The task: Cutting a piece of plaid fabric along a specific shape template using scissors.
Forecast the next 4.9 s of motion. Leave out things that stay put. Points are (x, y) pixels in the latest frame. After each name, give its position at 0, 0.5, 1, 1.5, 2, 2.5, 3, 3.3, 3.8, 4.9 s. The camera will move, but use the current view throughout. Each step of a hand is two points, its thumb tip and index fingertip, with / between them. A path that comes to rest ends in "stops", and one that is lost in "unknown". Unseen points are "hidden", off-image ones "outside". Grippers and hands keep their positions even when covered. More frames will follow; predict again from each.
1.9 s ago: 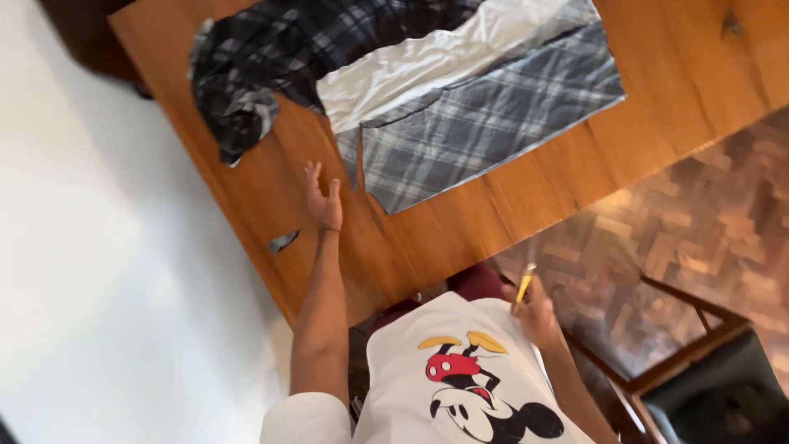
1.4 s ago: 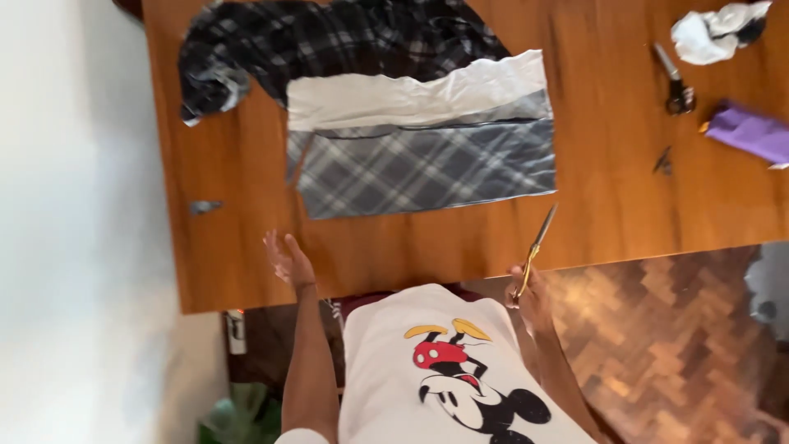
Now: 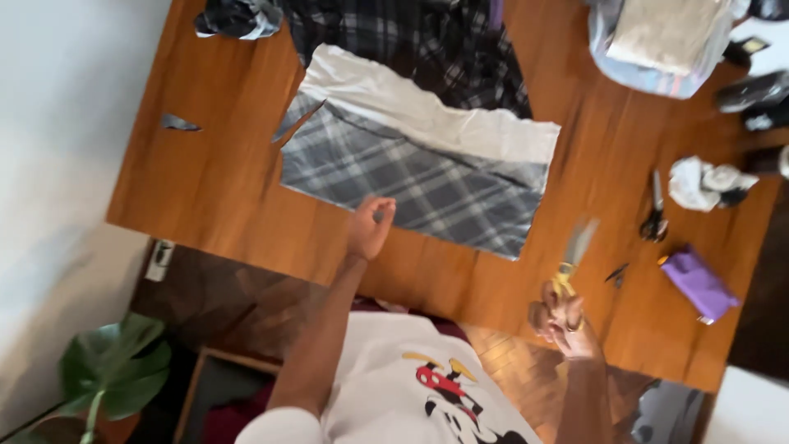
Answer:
gold-handled scissors: (566, 271) (458, 164) (446, 135) (440, 128) (440, 123) (434, 124) (436, 130) stops
left hand: (391, 208)/(391, 203) (473, 211)/(454, 189) (462, 161)/(433, 139) (461, 155)/(434, 133) (458, 156)/(433, 128) stops
right hand: (581, 303)/(552, 309) (466, 158)/(477, 186) (451, 131)/(473, 151) (450, 128)/(476, 131) (453, 128)/(471, 121) (451, 130)/(455, 127) (451, 134)/(462, 134) (452, 137)/(465, 135) (452, 136)/(462, 141) (449, 139)/(462, 141)

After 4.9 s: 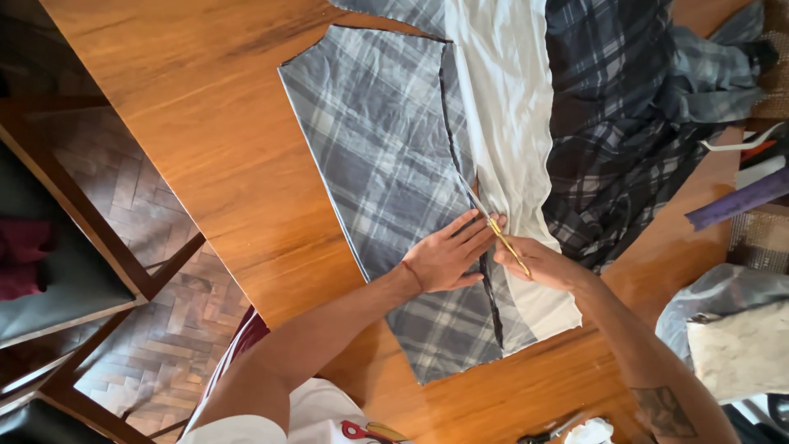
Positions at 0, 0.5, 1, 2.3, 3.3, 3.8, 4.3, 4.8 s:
gold-handled scissors: (493, 226) (487, 222) (486, 219) (476, 209) (464, 194) (462, 182) (458, 167) (456, 156)
left hand: (482, 278)/(498, 226) (481, 278)/(498, 227) (480, 279)/(497, 227) (482, 276)/(498, 229) (477, 278)/(486, 241) (478, 278)/(478, 244) (476, 278)/(480, 243) (475, 277)/(482, 239)
right hand: (500, 251)/(506, 264) (488, 248)/(495, 262) (487, 246)/(490, 260) (475, 231)/(475, 248) (457, 217)/(473, 243) (460, 206)/(470, 233) (454, 188)/(463, 214) (448, 178)/(460, 203)

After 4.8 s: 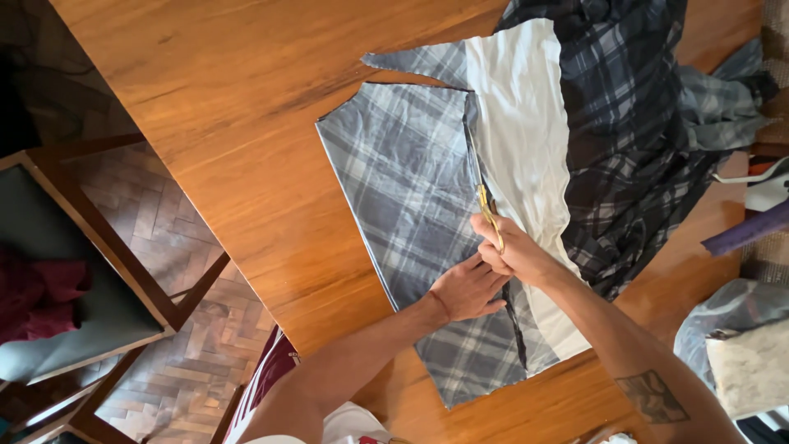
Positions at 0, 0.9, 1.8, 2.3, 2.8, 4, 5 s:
gold-handled scissors: (483, 195) (477, 171) (472, 145) (471, 135) (478, 118) (493, 111) (452, 406)
folded grey plaid fabric piece: (424, 234) (424, 234) (424, 234) (424, 234) (424, 234) (424, 234) (388, 289)
left hand: (502, 303)/(506, 266) (502, 304)/(512, 262) (504, 304)/(511, 262) (503, 303)/(510, 262) (506, 302)/(518, 255) (508, 307)/(523, 260) (312, 227)/(296, 153)
right hand: (478, 216)/(488, 238) (477, 188)/(475, 216) (476, 161)/(465, 192) (468, 151)/(458, 182) (482, 131)/(470, 167) (497, 122)/(477, 163) (426, 402)/(440, 405)

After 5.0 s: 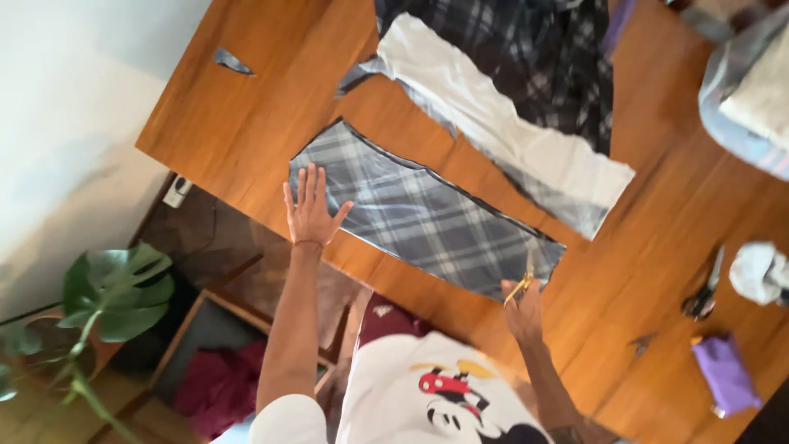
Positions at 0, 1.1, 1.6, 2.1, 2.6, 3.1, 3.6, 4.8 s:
gold-handled scissors: (526, 277) (464, 285) (456, 306) (457, 311) (469, 317) (457, 294) (501, 260) (449, 171)
folded grey plaid fabric piece: (422, 218) (422, 242) (424, 243) (423, 242) (413, 232) stops
left hand: (351, 204)/(319, 169) (318, 143)/(313, 135) (318, 142)/(315, 137) (320, 137)/(315, 134) (316, 158)/(312, 155) (338, 222)/(344, 198) (388, 234)/(386, 216) (416, 180)/(399, 180)
right hand: (504, 284)/(521, 284) (441, 290)/(445, 296) (433, 309)/(432, 317) (436, 311)/(435, 319) (446, 310)/(446, 320) (437, 307)/(435, 307) (495, 280)/(491, 291) (456, 163)/(479, 172)

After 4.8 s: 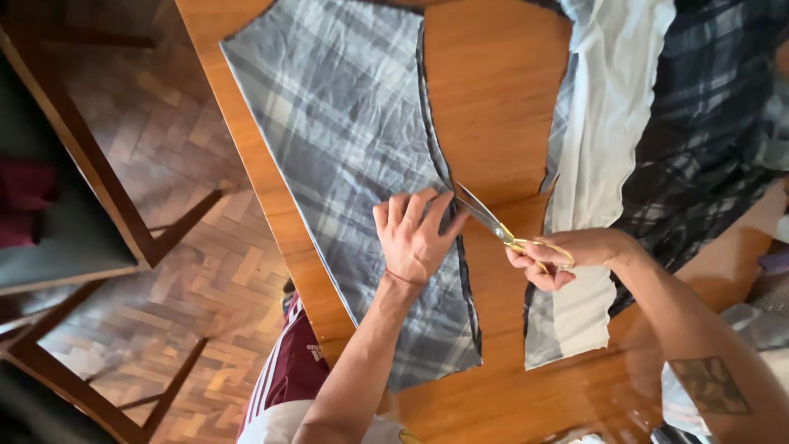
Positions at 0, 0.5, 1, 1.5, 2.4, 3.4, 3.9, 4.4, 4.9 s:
gold-handled scissors: (504, 234) (507, 225) (509, 224) (488, 217) (485, 216) (474, 215) (471, 214) (469, 216) (472, 221)
left hand: (463, 211)/(448, 194) (449, 200)/(446, 190) (447, 198)/(450, 189) (445, 200)/(443, 195) (440, 202)/(442, 192) (443, 201)/(443, 193) stops
right hand: (529, 243)/(531, 268) (536, 225)/(541, 255) (542, 221)/(545, 254) (502, 245)/(512, 255) (501, 249)/(510, 251) (484, 247)/(493, 254) (476, 247)/(484, 257) (473, 245)/(482, 256) (479, 246)/(478, 258)

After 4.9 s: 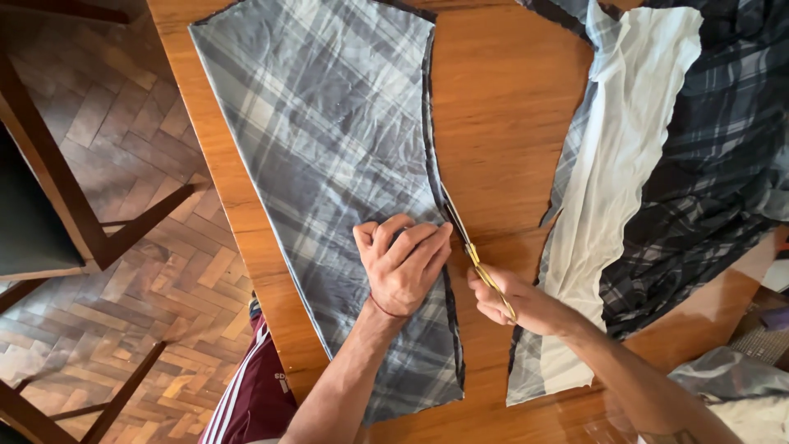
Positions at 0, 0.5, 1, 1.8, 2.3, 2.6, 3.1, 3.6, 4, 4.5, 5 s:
right hand: (479, 283)/(475, 293) (467, 287)/(475, 293) (468, 286)/(473, 292) (473, 284)/(475, 293) (470, 283)/(468, 289) (460, 277)/(465, 283) (464, 275)/(460, 284) (467, 279)/(459, 284) (471, 282)/(467, 290) stops

